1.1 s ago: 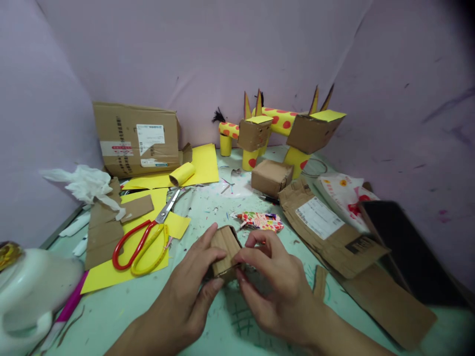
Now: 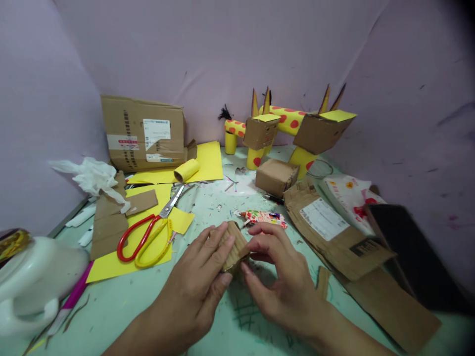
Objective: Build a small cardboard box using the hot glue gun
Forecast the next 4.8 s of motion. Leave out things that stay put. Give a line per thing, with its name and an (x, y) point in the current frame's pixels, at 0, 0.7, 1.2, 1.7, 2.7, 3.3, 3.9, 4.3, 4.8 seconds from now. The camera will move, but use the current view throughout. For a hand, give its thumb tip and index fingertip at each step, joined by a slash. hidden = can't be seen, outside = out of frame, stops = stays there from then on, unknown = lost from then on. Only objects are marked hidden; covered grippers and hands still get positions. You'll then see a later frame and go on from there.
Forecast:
left hand: (222, 274)/(238, 237) (221, 273)/(237, 237) (216, 263)/(218, 230) (225, 248)/(214, 227) stops

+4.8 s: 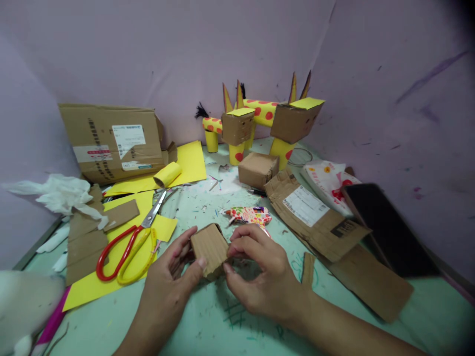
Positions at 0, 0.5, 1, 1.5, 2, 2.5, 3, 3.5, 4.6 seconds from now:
left hand: (208, 251)/(195, 229) (210, 251)/(195, 230) (208, 250)/(193, 228) (208, 252)/(191, 227) (209, 254)/(195, 227) (199, 252)/(189, 223) (222, 285)/(207, 238) (222, 288)/(210, 243) (213, 289)/(203, 249)
right hand: (231, 264)/(229, 262) (232, 264)/(228, 263) (232, 264)/(229, 263) (235, 264)/(230, 261) (231, 269)/(231, 261) (220, 267)/(223, 256) (224, 251)/(231, 235) (223, 254)/(229, 237) (220, 292)/(210, 238)

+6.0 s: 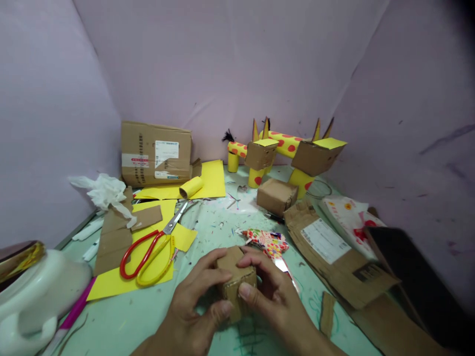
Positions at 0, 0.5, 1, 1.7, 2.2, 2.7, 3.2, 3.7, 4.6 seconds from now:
small cardboard box: (237, 281) (237, 278) (239, 275) (247, 277) (249, 276) (248, 274) (242, 288) (243, 277) (238, 285)
right hand: (240, 286)/(238, 268) (241, 292)/(237, 269) (242, 283)/(238, 261) (245, 271)/(246, 256) (244, 269)/(246, 252) (245, 270)/(245, 253) (244, 303)/(242, 276) (243, 284)/(242, 261) (238, 312)/(237, 283)

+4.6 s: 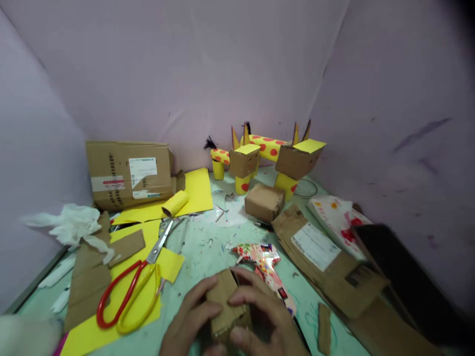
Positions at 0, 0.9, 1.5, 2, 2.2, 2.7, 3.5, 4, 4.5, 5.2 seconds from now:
left hand: (220, 341)/(219, 310) (216, 346)/(217, 312) (214, 324)/(216, 296) (222, 322)/(224, 295) (225, 324)/(223, 293) (222, 320)/(222, 290) (216, 321)/(217, 306) (217, 318)/(218, 312) (217, 320)/(217, 308) (215, 317)/(216, 311)
right hand: (231, 338)/(228, 306) (229, 337)/(229, 304) (225, 322)/(225, 290) (233, 304)/(228, 285) (233, 302)/(229, 285) (230, 303)/(228, 282) (229, 310)/(231, 292) stops

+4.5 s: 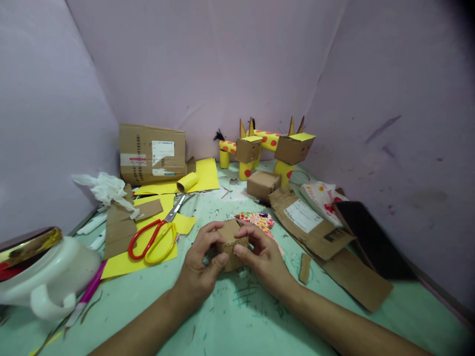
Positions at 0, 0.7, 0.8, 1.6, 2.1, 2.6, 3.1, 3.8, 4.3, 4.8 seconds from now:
small cardboard box: (232, 245) (232, 245) (232, 244) (233, 245) (234, 243) (227, 241) (215, 233) (207, 226) stops
floral hot glue gun: (257, 220) (257, 220) (257, 220) (257, 220) (257, 220) (257, 220) (259, 222) (260, 216) (246, 241) (245, 241)
left hand: (225, 253)/(225, 246) (223, 254)/(224, 248) (223, 254)/(224, 247) (223, 254)/(226, 249) (228, 266)/(224, 245) (221, 259)/(217, 245) (211, 246)/(207, 236) (205, 240)/(202, 230) (207, 241)/(204, 231) (209, 241)/(204, 232)
right hand: (233, 249)/(236, 238) (233, 248)/(236, 239) (233, 248)/(236, 239) (235, 249)/(237, 241) (237, 250)/(240, 240) (231, 259)/(230, 220) (259, 237)/(275, 242) (253, 240)/(270, 254) (245, 258)/(227, 236) (245, 257)/(226, 233)

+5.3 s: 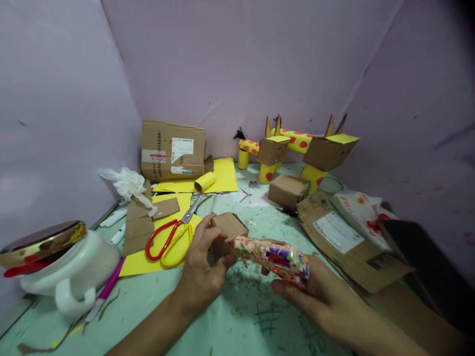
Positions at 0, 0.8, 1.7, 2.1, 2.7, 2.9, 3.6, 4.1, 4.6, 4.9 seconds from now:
small cardboard box: (229, 233) (229, 235) (229, 234) (227, 234) (224, 231) (228, 235) (249, 260) (258, 256) (246, 260) (249, 262)
floral hot glue gun: (273, 257) (273, 257) (273, 254) (291, 235) (292, 237) (290, 223) (279, 237) (282, 234) stops
left hand: (230, 251)/(226, 239) (228, 252)/(229, 240) (233, 252)/(224, 238) (227, 248)/(217, 234) (225, 246)/(215, 235) (227, 251)/(218, 240) (243, 277)/(231, 236) (247, 265)/(239, 236) (254, 281)/(236, 237) (257, 283)/(236, 240)
right hand: (274, 278)/(253, 254) (274, 283)/(258, 266) (270, 280)/(253, 259) (285, 261)/(278, 252) (286, 263)/(284, 259) (282, 244)/(280, 242) (293, 255)/(293, 253) (258, 288)/(268, 245) (262, 281)/(270, 263) (277, 276)/(267, 266)

